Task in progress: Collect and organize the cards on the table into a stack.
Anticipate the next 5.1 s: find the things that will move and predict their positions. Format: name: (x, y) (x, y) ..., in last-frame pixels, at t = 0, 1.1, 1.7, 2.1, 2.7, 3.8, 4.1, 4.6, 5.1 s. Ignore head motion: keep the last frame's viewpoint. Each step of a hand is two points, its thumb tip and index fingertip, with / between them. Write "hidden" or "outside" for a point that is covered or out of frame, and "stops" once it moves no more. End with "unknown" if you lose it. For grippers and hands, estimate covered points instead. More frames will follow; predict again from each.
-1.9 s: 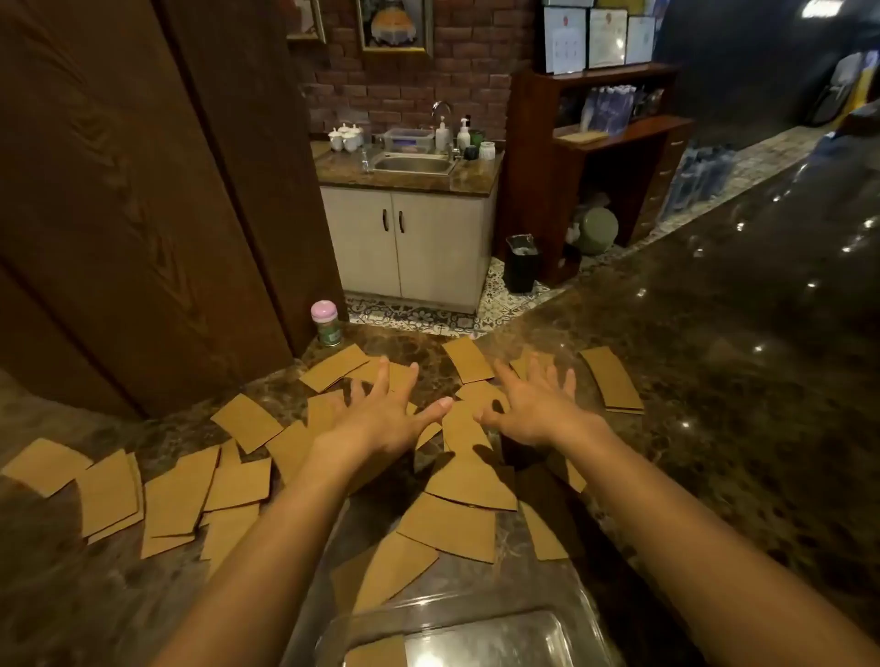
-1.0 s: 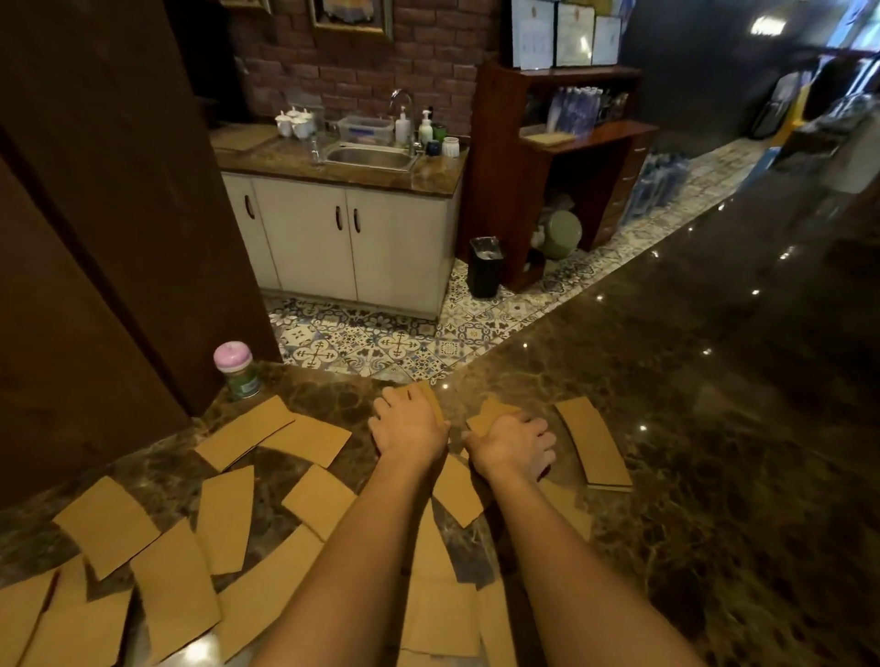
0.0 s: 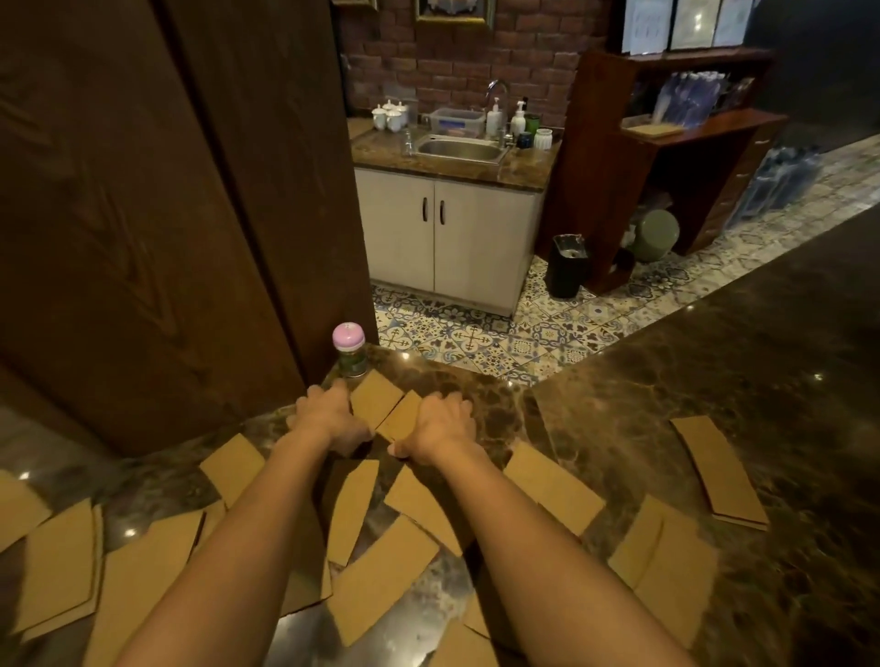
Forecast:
stack of brown cardboard cards: (377, 400) (518, 518) (561, 645) outside outside outside outside outside outside
left hand: (372, 436)/(345, 392) (542, 583)/(537, 518) outside/(546, 622) outside outside outside/(579, 648) outside outside (568, 655)/(576, 622)
right hand: (389, 448)/(438, 404) (583, 526)/(523, 484) outside/(608, 651) outside/(677, 631) outside/(683, 642) outside/(796, 652) outside/(682, 642) outside outside

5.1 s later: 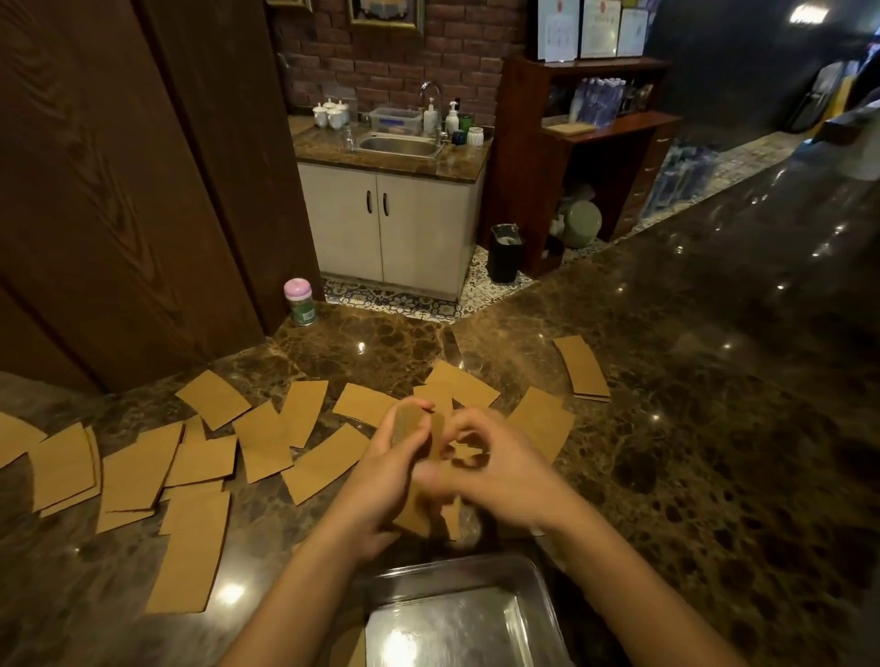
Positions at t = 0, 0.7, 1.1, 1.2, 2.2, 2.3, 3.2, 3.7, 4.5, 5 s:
stack of brown cardboard cards: (417, 461) (431, 384) (399, 386) (385, 391) (429, 423) (426, 426) (443, 452) (432, 416) (453, 434) (446, 475)
left hand: (437, 421)/(443, 405) (462, 418)/(434, 374) (417, 399)/(406, 372) (408, 402)/(397, 376) (439, 425)/(408, 356) (445, 429)/(407, 359) (441, 476)/(419, 399) (414, 399)/(362, 342) (431, 382)/(453, 350) (473, 439)/(471, 376)
right hand: (411, 479)/(439, 443) (495, 418)/(549, 412) (451, 461)/(468, 423) (433, 487)/(453, 442) (448, 390)/(437, 375) (447, 386)/(427, 384) (504, 411)/(482, 383) (491, 406)/(490, 375) (438, 439)/(475, 345) (439, 573)/(467, 468)

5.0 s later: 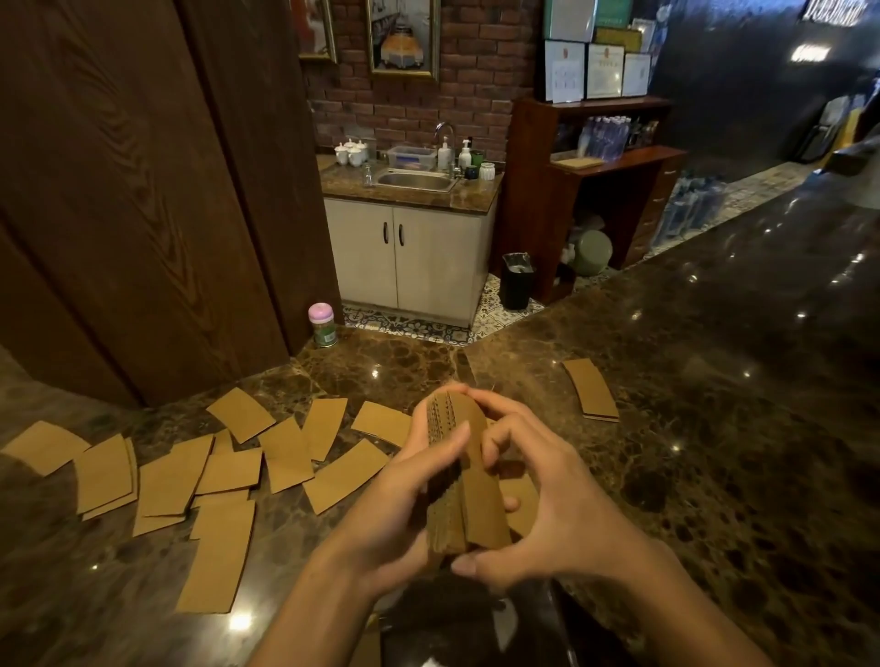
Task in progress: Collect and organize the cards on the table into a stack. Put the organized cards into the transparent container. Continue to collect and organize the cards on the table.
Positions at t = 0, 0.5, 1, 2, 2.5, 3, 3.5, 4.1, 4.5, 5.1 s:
stack of brown cardboard cards: (461, 470) (433, 546) outside outside outside outside outside (355, 630) stops
bunch of brown cardboard cards: hidden hidden (511, 513) (511, 513) (511, 513) (511, 513) (511, 513) (511, 484) (454, 448) (428, 471)
left hand: (484, 436)/(483, 384) (457, 503)/(463, 461) (344, 631)/(353, 559) outside/(294, 648) outside/(295, 646) outside/(300, 652) (277, 571)/(272, 568) (269, 542)/(221, 511) (374, 474)/(342, 416) (355, 498)/(346, 454)
right hand: (454, 560)/(479, 466) (431, 664)/(438, 516) outside/(355, 660) outside/(334, 659) outside/(320, 654) outside/(338, 658) outside (489, 512)/(523, 489) (428, 443)/(473, 439) (413, 508)/(440, 446)

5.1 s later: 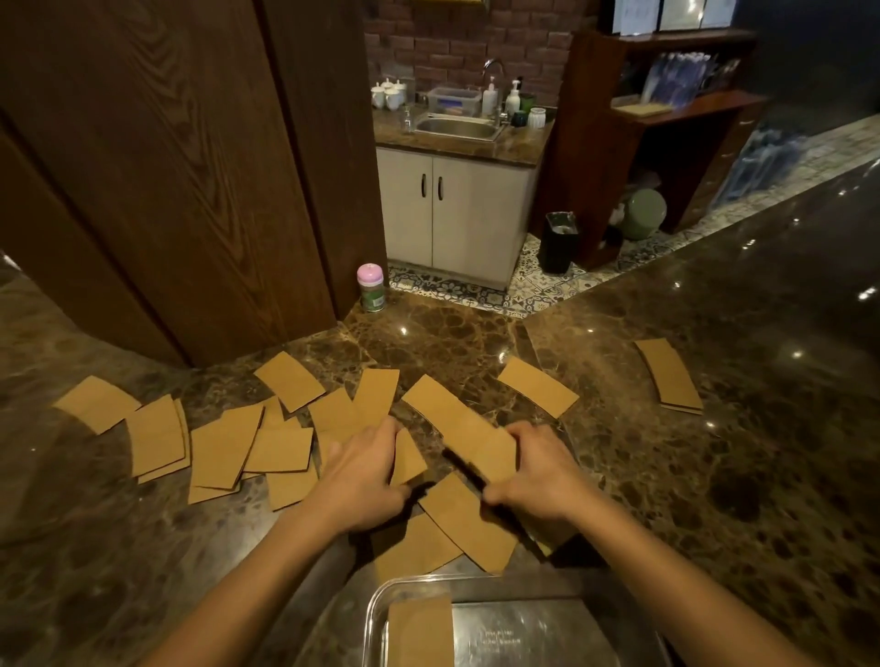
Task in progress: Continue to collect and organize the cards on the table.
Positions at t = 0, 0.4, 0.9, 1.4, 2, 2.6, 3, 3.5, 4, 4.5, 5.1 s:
bunch of brown cardboard cards: (495, 461) (464, 482) (484, 458) (523, 438) (480, 410) (497, 421) (471, 436) (506, 456) (502, 428) (521, 520) (519, 468)
left hand: (417, 484)/(406, 435) (422, 495)/(406, 436) (440, 544)/(412, 474) (458, 529)/(443, 476) (444, 358)/(506, 362) (455, 338)/(527, 358) (469, 359)/(480, 348) (543, 424)/(504, 369) (572, 448)/(499, 364) (545, 440)/(511, 371) (530, 447)/(550, 438)
right hand: (480, 500)/(505, 431) (460, 547)/(486, 465) (477, 517)/(499, 452) (491, 453)/(535, 393) (434, 425)/(467, 371) (483, 396)/(566, 311) (539, 406)/(537, 366) (516, 428)/(560, 397) (576, 411)/(567, 386) (508, 635)/(513, 493) (495, 591)/(510, 457)

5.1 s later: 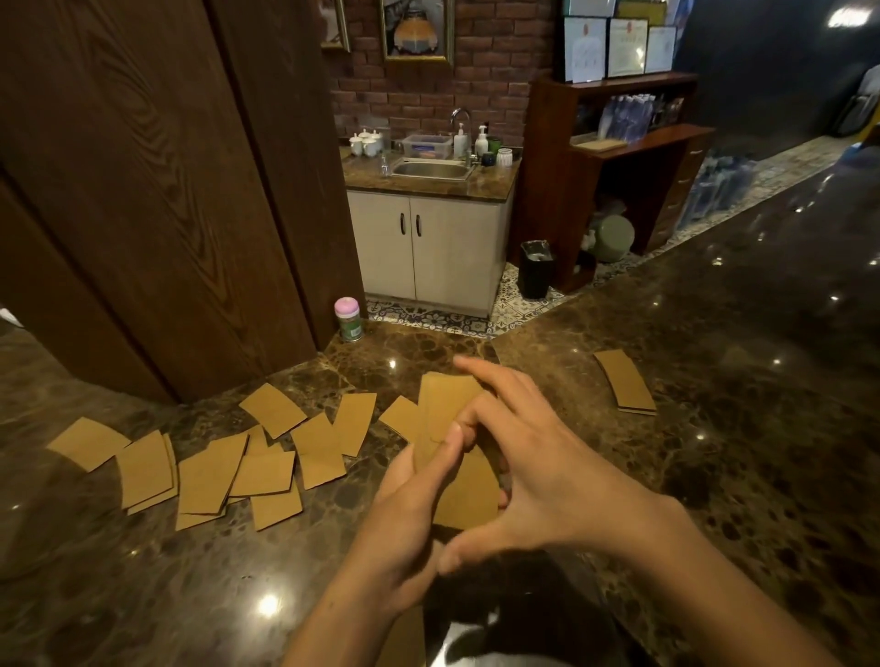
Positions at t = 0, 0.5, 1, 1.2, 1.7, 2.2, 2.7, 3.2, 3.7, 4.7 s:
bunch of brown cardboard cards: (454, 451) (459, 434) (468, 431) (475, 428) (483, 424) (484, 422) (459, 441) (452, 428) (474, 436) (457, 444)
left hand: (468, 437)/(488, 430) (443, 421)/(461, 407) (476, 448)/(456, 411) (453, 445)/(450, 414) (461, 448)/(459, 416) (458, 455)/(433, 416) (415, 414)/(454, 420) (448, 457)/(430, 416) (454, 481)/(433, 435) (467, 487)/(449, 437)
right hand: (438, 557)/(451, 446) (473, 438)/(466, 397) (497, 436)/(490, 408) (511, 422)/(505, 396) (516, 414)/(511, 384) (542, 393)/(526, 374) (510, 464)/(491, 430) (520, 490)/(488, 453) (510, 403)/(494, 389) (486, 511)/(473, 495)

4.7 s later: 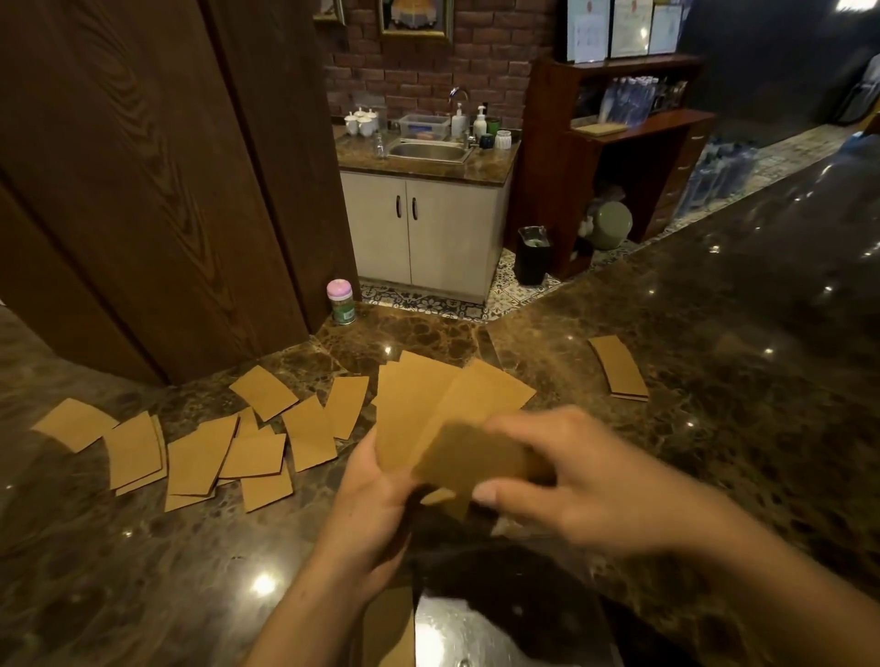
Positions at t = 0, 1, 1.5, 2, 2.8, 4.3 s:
bunch of brown cardboard cards: (447, 426) (471, 413) (486, 414) (456, 424) (480, 409) (483, 397)
left hand: (456, 470)/(439, 420) (464, 416)/(451, 387) (471, 430)/(451, 393) (420, 391)/(461, 401) (489, 470)/(450, 419) (446, 420)/(439, 393)
right hand: (474, 493)/(462, 477) (499, 410)/(485, 381) (539, 402)/(517, 369) (513, 436)/(487, 404) (516, 363)/(496, 347) (538, 362)/(521, 333)

